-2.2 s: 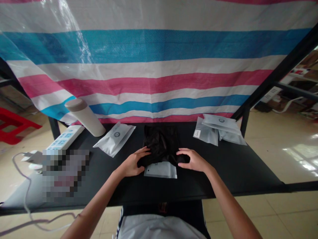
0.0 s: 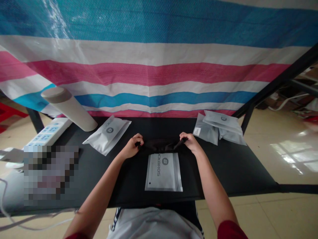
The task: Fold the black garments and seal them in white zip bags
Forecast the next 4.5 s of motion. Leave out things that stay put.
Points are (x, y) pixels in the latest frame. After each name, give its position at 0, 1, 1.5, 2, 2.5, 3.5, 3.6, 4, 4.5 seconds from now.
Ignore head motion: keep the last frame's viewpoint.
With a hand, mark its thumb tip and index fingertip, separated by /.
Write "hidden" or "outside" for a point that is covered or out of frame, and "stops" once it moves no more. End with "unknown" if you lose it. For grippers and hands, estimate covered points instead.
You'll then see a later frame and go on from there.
black garment: (161, 144) (162, 142) (161, 137) (158, 139) (160, 139) (160, 144) (159, 143) (160, 143) (157, 142)
white zip bag: (163, 171) (163, 171) (163, 171) (177, 152) (180, 158) (180, 179) stops
left hand: (140, 146)/(141, 148) (149, 152)/(145, 147) (150, 153)/(151, 144) (157, 160)/(163, 144) (160, 152)/(161, 147) (161, 156)/(161, 140) (160, 151)/(158, 138) (157, 146)/(156, 144) (156, 145)/(151, 141)
right hand: (181, 141)/(181, 142) (184, 137)/(178, 138) (178, 135)/(178, 127) (174, 145)/(172, 139) (172, 144)/(169, 137) (162, 150)/(160, 142) (162, 147)/(161, 141) (162, 145)/(163, 135) (159, 146)/(159, 143)

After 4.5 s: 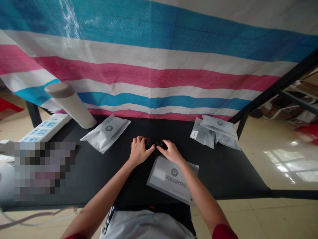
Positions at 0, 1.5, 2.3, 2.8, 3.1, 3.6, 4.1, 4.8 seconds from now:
black garment: (155, 143) (170, 145) (162, 158) (164, 154) hidden hidden hidden hidden
white zip bag: (173, 179) (147, 151) (152, 137) (153, 139) (155, 143) (149, 143) (149, 141) (147, 144)
left hand: (154, 146)/(149, 141) (162, 160)/(156, 149) (152, 145)/(153, 145) (157, 148)/(159, 148) (163, 154)/(166, 152) (164, 157)/(162, 146) (160, 152)/(162, 153) (158, 155)/(160, 156)
right hand: (157, 147)/(157, 144) (174, 146)/(171, 142) (165, 162)/(156, 147) (161, 150)/(160, 144) (164, 140)/(165, 137) (162, 144)/(160, 146) (161, 147)/(165, 146) (159, 148)/(164, 147)

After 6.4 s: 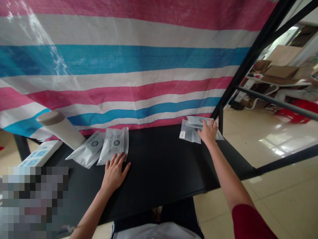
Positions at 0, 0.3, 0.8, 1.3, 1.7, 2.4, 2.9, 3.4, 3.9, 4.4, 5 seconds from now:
white zip bag: (114, 145) (111, 139) stops
white zip bag: (200, 123) (188, 125) (145, 177) (149, 173) (148, 170) (146, 162) (150, 160) (153, 156) (157, 155) (156, 158) (156, 158)
black garment: hidden hidden hidden hidden hidden hidden hidden hidden (172, 139) (157, 147) (155, 148)
left hand: (129, 164)/(127, 155) (125, 162)/(123, 154) (146, 152)/(146, 148) (150, 146)/(151, 149) (146, 143)/(148, 146) (140, 139)/(141, 141) (147, 142)/(148, 139) (152, 151)/(151, 141) (155, 160)/(156, 147) (152, 154)/(143, 139) (138, 153)/(140, 145)
right hand: (201, 129)/(202, 122) (190, 120)/(188, 120) (159, 169)/(156, 174) (154, 146)/(154, 149) (151, 151)/(155, 156) (155, 154)/(154, 153) (153, 155)/(154, 158) (153, 156)/(152, 153) (173, 137)/(172, 136) unknown

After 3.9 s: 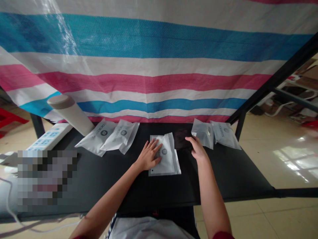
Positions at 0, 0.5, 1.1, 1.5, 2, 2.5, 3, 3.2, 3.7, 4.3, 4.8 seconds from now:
white zip bag: (164, 155) (155, 173) stops
black garment: (182, 140) (165, 146) (162, 145) (162, 141) (166, 149) (165, 150) (166, 150) (167, 149) (163, 150) (151, 150) (152, 149)
left hand: (161, 159)/(163, 145) (158, 153)/(151, 135) (144, 149)/(147, 140) (143, 146)/(148, 144) (150, 146)/(154, 147) (156, 151)/(155, 148) (137, 139)/(134, 133) (137, 138)/(135, 133) (130, 135)/(135, 133) (119, 135)/(118, 131) (161, 159)/(155, 138)

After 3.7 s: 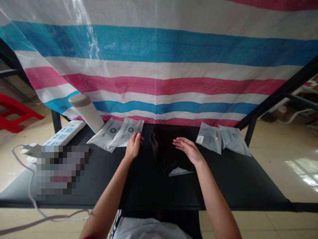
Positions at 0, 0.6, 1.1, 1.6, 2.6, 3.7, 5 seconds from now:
black garment: (170, 151) (159, 150) stops
left hand: (140, 134)/(143, 133) (129, 134)/(128, 130) (167, 160)/(163, 139) (167, 169)/(162, 141) (162, 152)/(161, 148) unknown
right hand: (182, 142)/(177, 140) (178, 148)/(175, 145) (174, 149)/(178, 139) (175, 149)/(180, 138) (174, 147)/(179, 139) (190, 140)/(186, 141) (190, 140)/(185, 142)

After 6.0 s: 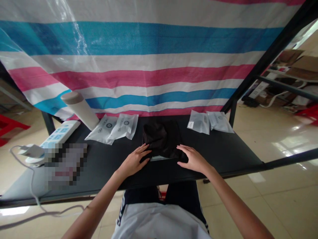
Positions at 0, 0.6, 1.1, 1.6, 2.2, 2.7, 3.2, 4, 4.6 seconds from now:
black garment: (162, 139) (162, 134) (163, 133) (162, 136) (165, 138) (161, 142) (158, 131) (159, 133) (159, 135)
left hand: (148, 159)/(153, 152) (147, 131)/(147, 131) (149, 132)/(144, 129) (147, 137)/(148, 130) (148, 141)/(152, 138) (145, 155)/(149, 152) (160, 152)/(159, 151) (151, 154)/(163, 140) (157, 153)/(165, 140)
right hand: (179, 162)/(176, 148) (179, 131)/(181, 137) (177, 132)/(178, 126) (177, 135)/(176, 132) (183, 137)/(181, 137) (182, 135)/(177, 138) (162, 137)/(153, 133) (167, 137)/(157, 133) (166, 137)/(157, 133)

